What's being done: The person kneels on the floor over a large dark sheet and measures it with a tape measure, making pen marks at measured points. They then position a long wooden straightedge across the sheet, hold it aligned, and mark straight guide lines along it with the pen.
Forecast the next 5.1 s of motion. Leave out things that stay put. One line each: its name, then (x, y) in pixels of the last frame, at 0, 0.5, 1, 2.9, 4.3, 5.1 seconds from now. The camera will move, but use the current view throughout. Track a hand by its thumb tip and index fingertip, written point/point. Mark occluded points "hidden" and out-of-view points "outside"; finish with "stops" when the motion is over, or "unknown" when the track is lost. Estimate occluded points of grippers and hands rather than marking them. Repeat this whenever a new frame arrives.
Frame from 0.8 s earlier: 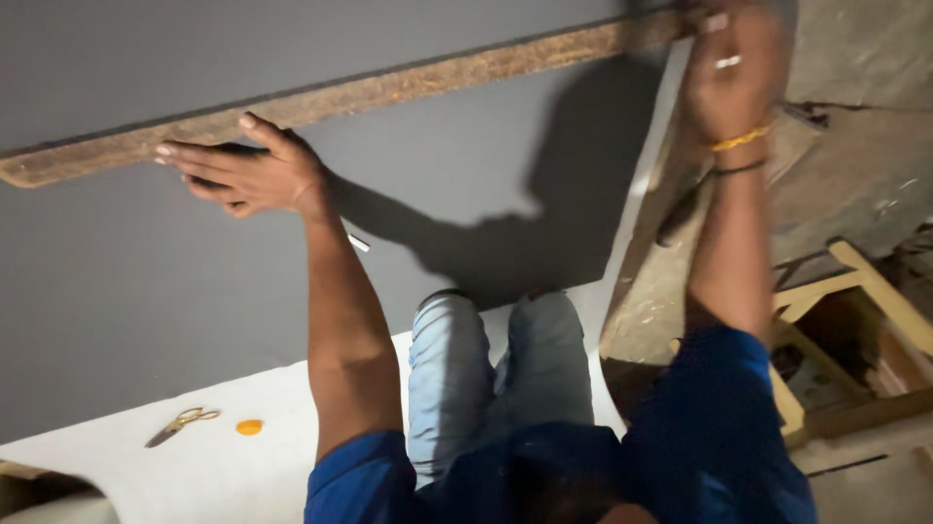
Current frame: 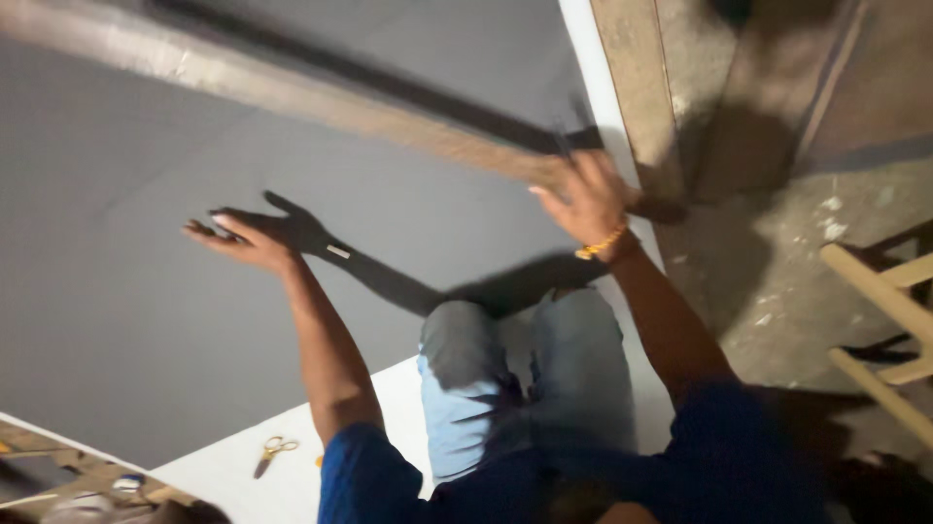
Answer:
long wooden straightedge: (306, 99) (650, 120) (686, 212) stops
black pen: (563, 141) (690, 119) (563, 111) outside (609, 246) (648, 208)
left hand: (221, 211)/(184, 218) (438, 225)/(405, 200) (368, 108)/(297, 99) (384, 113)/(324, 128) (381, 383)/(355, 373) (338, 376)/(312, 378)
right hand: (539, 189)/(556, 162) (631, 149)/(664, 133) (553, 116)/(557, 102) outside (598, 231)/(600, 226) (638, 192)/(644, 184)

